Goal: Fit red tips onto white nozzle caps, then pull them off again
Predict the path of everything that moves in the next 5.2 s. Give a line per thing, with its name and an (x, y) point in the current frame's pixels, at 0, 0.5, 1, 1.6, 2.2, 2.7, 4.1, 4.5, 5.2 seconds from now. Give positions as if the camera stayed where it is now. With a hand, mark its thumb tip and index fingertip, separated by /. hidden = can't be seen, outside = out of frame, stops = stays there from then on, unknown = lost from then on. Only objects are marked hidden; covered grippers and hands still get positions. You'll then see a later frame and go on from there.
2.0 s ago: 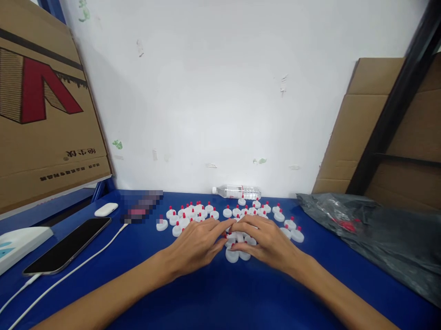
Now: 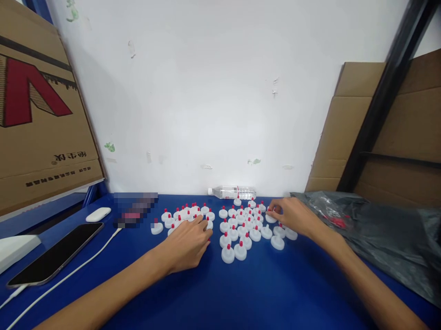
white nozzle cap with red tip: hidden hidden (259, 207) (238, 219) (234, 226) (232, 231) (226, 252) (226, 251) (197, 231)
left hand: (207, 241)/(205, 243) (210, 241)/(209, 242) (213, 232)/(217, 232) (220, 236)/(227, 229) (224, 241)/(228, 226) (223, 244)/(230, 241) (223, 267)/(234, 241) (223, 260)/(232, 233) (192, 240)/(191, 244)
right hand: (269, 211)/(271, 213) (264, 227)/(267, 226) (260, 202)/(263, 205) (244, 223)/(234, 215) (236, 231)/(229, 219) (237, 232)/(228, 223) (235, 245)/(220, 243) (235, 243)/(221, 242) (263, 219)/(267, 218)

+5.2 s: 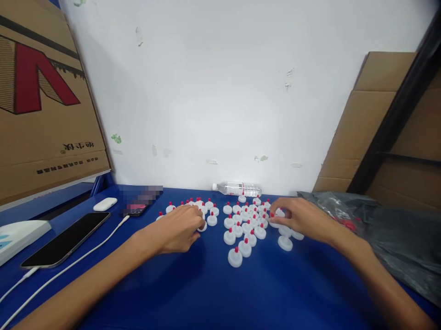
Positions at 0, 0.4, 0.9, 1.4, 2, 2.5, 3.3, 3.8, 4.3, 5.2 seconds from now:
white nozzle cap with red tip: (285, 243) (285, 243) (283, 244) (262, 214) (242, 227) (240, 231) (231, 249) stops
left hand: (196, 234)/(196, 237) (201, 232)/(200, 236) (215, 237)/(221, 236) (219, 231)/(226, 229) (225, 233)/(235, 227) (227, 237)/(235, 231) (225, 265)/(240, 229) (225, 263)/(243, 232) (224, 264)/(241, 227) (223, 265)/(242, 231)
right hand: (270, 216)/(274, 216) (272, 225)/(275, 222) (288, 260)/(281, 243) (260, 220)/(256, 209) (240, 235)/(234, 218) (244, 235)/(230, 220) (238, 245)/(223, 244) (238, 247)/(220, 245) (238, 246)/(219, 241) (236, 247)/(218, 241)

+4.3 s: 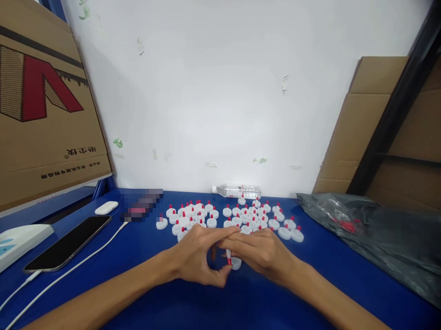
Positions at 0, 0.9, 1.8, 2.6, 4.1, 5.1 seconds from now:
white nozzle cap with red tip: (228, 252) (229, 252) (230, 252) (230, 254) hidden (215, 249)
left hand: (223, 266)/(240, 229) (222, 267)/(241, 234) (223, 268)/(242, 232) (223, 268)/(243, 238) (221, 239)/(210, 249) (196, 201)/(195, 195)
right hand: (237, 248)/(218, 243) (235, 249)/(217, 243) (235, 252)/(220, 243) (240, 247)/(223, 246) (262, 212)/(258, 213) (273, 198)/(265, 197)

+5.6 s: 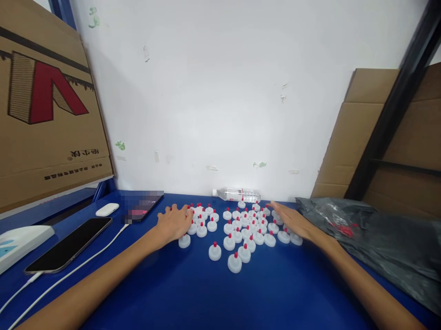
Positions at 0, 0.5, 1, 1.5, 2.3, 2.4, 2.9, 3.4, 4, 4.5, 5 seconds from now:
white nozzle cap with red tip: (235, 263) (235, 263) (230, 269) (230, 269) (230, 269) (230, 269) (230, 269) (225, 278) stops
white nozzle cap with red tip: (215, 251) (215, 251) (214, 253) (213, 253) (213, 253) (213, 253) (213, 253) (204, 258) stops
white nozzle cap with red tip: (244, 254) (244, 254) (241, 260) (240, 260) (240, 260) (240, 260) (240, 260) (235, 266) stops
white nozzle cap with red tip: (185, 240) (187, 241) (191, 244) (192, 245) (192, 245) (192, 243) (192, 244) (192, 248) stops
white nozzle cap with red tip: (270, 239) (270, 247) (269, 254) (270, 254) (270, 256) (270, 256) (270, 256) (273, 262) stops
white nozzle cap with red tip: (229, 242) (229, 242) (223, 245) (223, 246) (223, 246) (223, 246) (223, 248) (217, 253) stops
white nozzle cap with red tip: (249, 245) (249, 245) (246, 250) (246, 250) (246, 250) (246, 250) (246, 250) (241, 255) stops
white nozzle cap with red tip: (258, 237) (258, 241) (257, 247) (257, 247) (257, 249) (258, 248) (258, 248) (255, 256) stops
left hand: (190, 211)/(187, 211) (195, 212)/(194, 210) (199, 212)/(198, 208) (201, 213)/(200, 207) (202, 212)/(199, 201) (203, 211)/(201, 202) (199, 203)/(204, 203) (204, 206)/(207, 201) (204, 210)/(204, 201) (206, 211)/(207, 198) (191, 204)/(179, 212)
right hand: (273, 205)/(268, 204) (263, 208)/(254, 206) (256, 208)/(247, 208) (256, 208)/(250, 215) (259, 203)/(254, 198) (260, 202)/(253, 197) (260, 200)/(251, 199) (256, 201)/(243, 202) (268, 192)/(257, 199) stops

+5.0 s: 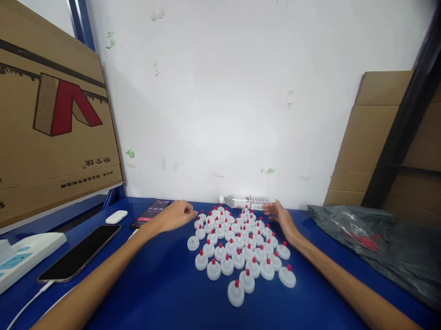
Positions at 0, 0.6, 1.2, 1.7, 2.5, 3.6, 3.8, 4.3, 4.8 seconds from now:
left hand: (199, 212)/(187, 221) (195, 260)/(195, 244) (197, 219)/(200, 219) (200, 216)/(205, 216) (198, 219)/(194, 209) unknown
right hand: (277, 199)/(263, 206) (274, 200)/(263, 209) (271, 202)/(259, 208) (266, 206)/(254, 209) (267, 218)/(271, 223) stops

